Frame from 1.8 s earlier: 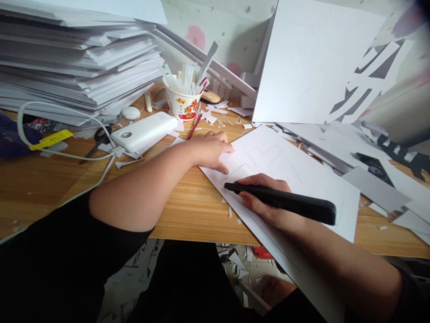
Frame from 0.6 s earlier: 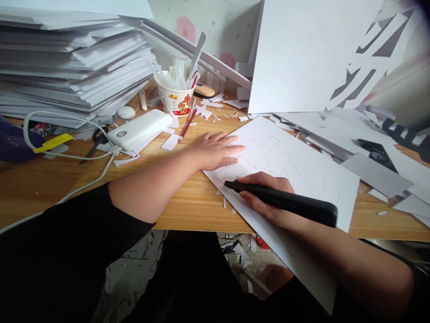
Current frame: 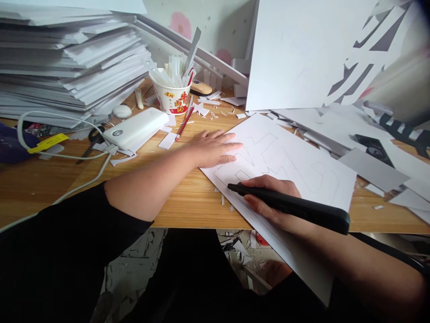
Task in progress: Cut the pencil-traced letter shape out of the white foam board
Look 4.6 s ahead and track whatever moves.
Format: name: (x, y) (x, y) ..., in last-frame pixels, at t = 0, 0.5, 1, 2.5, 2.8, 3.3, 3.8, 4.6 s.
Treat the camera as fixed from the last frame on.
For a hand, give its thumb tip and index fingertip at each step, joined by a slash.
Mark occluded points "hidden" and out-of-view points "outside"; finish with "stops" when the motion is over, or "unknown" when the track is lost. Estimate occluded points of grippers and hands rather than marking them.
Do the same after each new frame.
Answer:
black utility knife: (289, 205) (302, 214) (315, 226) (368, 266) (384, 278) (402, 295) (422, 313) outside
right hand: (246, 197)/(242, 189) (255, 204)/(250, 195) (264, 213)/(257, 203) (295, 239)/(289, 227) (303, 247)/(295, 234) (315, 257)/(303, 246) (324, 264)/(313, 254) (361, 299)/(349, 284)

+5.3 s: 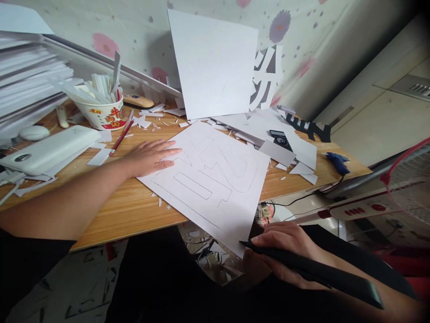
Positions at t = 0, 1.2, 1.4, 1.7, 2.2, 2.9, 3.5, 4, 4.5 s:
black utility knife: (310, 268) (300, 201) (306, 198) (351, 154) (322, 128) (246, 216) (308, 159) (268, 152) (265, 156)
white foam board with traced letter: (210, 178) (206, 176) (206, 176) (223, 173) (177, 187) (176, 174) (184, 175) stops
left hand: (174, 162)/(179, 151) (163, 153)/(164, 146) (161, 150)/(160, 145) (163, 157)/(159, 146) (49, 174)/(32, 168) (97, 223)/(76, 219) (219, 169)/(224, 168) (219, 157)/(226, 152) (219, 157)/(227, 152)
right hand: (268, 253)/(257, 250) (268, 201)/(255, 202) (266, 189)/(255, 192) (295, 167)/(297, 166) (295, 129)/(293, 128) (247, 199)/(244, 203) (297, 150)/(279, 156) (246, 152)/(249, 148) (243, 157)/(243, 151)

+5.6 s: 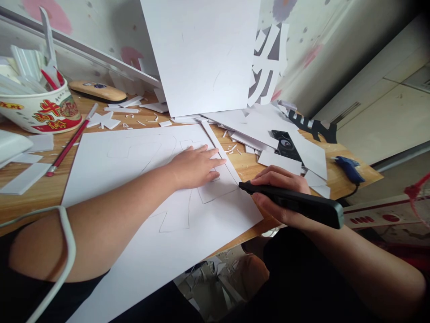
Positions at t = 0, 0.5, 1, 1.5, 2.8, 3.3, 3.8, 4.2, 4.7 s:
black utility knife: (292, 200) (318, 229) (343, 263) (347, 277) (249, 190) (296, 162) (315, 141) (259, 154) (234, 164)
right hand: (257, 194)/(254, 189) (274, 213)/(268, 207) (288, 232)/(283, 225) (290, 240)/(285, 232) (254, 194)/(245, 186) (286, 174)/(273, 166) (295, 132)/(276, 143) (245, 145)/(250, 138) (222, 143)/(235, 160)

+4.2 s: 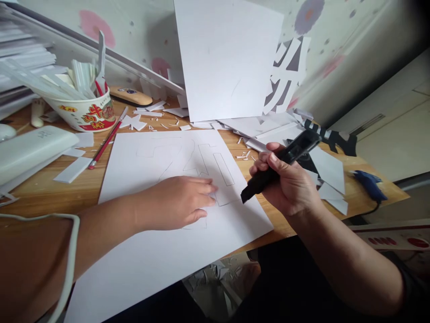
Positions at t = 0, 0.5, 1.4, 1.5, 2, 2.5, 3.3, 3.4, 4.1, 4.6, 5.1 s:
black utility knife: (281, 163) (254, 171) (254, 175) (254, 175) (263, 183) (263, 181) (266, 181) (266, 181) (272, 178) (283, 176) (290, 175)
left hand: (203, 211)/(214, 205) (202, 208)/(212, 210) (200, 209)/(212, 213) (200, 209)/(212, 214) (200, 216)/(214, 215) (198, 213)/(216, 212) (195, 212)/(216, 213) (195, 212)/(216, 213) (195, 212)/(217, 213) stops
right hand: (269, 154)/(271, 148) (245, 151)/(255, 167) (241, 167)/(253, 177) (237, 170)/(252, 180) (245, 181)/(258, 184) (248, 177)/(261, 183) (254, 177)/(265, 181) (255, 176)/(266, 181) (263, 173)/(272, 178) (274, 171)/(283, 176) (281, 169)/(289, 174)

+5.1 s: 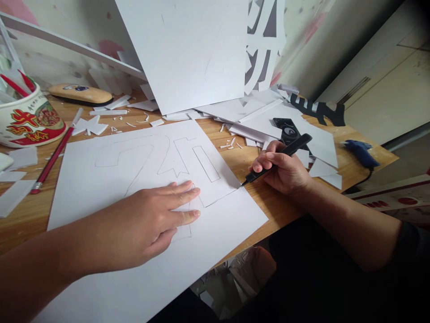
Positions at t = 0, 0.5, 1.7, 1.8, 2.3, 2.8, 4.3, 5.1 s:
black utility knife: (277, 160) (280, 159) (278, 211) (268, 220) (254, 227) (258, 257) outside (269, 215)
left hand: (171, 223)/(202, 217) (172, 222)/(203, 216) (180, 211)/(200, 207) (183, 211)/(199, 207) (186, 212)/(199, 213) (187, 209)/(204, 204) (178, 206)/(204, 195) (144, 161)/(140, 146)
right hand: (266, 155)/(276, 159) (269, 154)/(279, 157) (245, 202)/(268, 205) (232, 211)/(257, 215) (224, 215)/(245, 227) (218, 246)/(239, 258) outside (257, 224)/(258, 221)

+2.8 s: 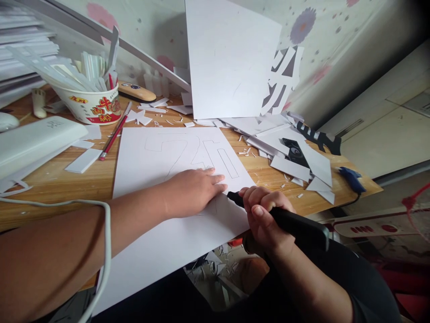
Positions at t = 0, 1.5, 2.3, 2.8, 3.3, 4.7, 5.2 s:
black utility knife: (279, 218) outside (276, 209) (292, 254) (350, 258) (347, 206) (327, 179)
white foam board with traced letter: (181, 196) (181, 196) (181, 196) (181, 196) (193, 212) (191, 217) (188, 181)
rectangular foam offcut: hidden (247, 209) (242, 212) (255, 238) (285, 247) (292, 216) (301, 204)
left hand: (214, 193)/(224, 193) (205, 190)/(223, 187) (180, 151)/(175, 139) (194, 169)/(192, 153) (178, 139)/(171, 121) unknown
right hand: (251, 210)/(263, 221) (275, 300)/(297, 318) (266, 215)/(266, 215) (273, 239)/(268, 240) (311, 252)/(308, 246) (309, 199)/(304, 201) (304, 179)/(306, 182)

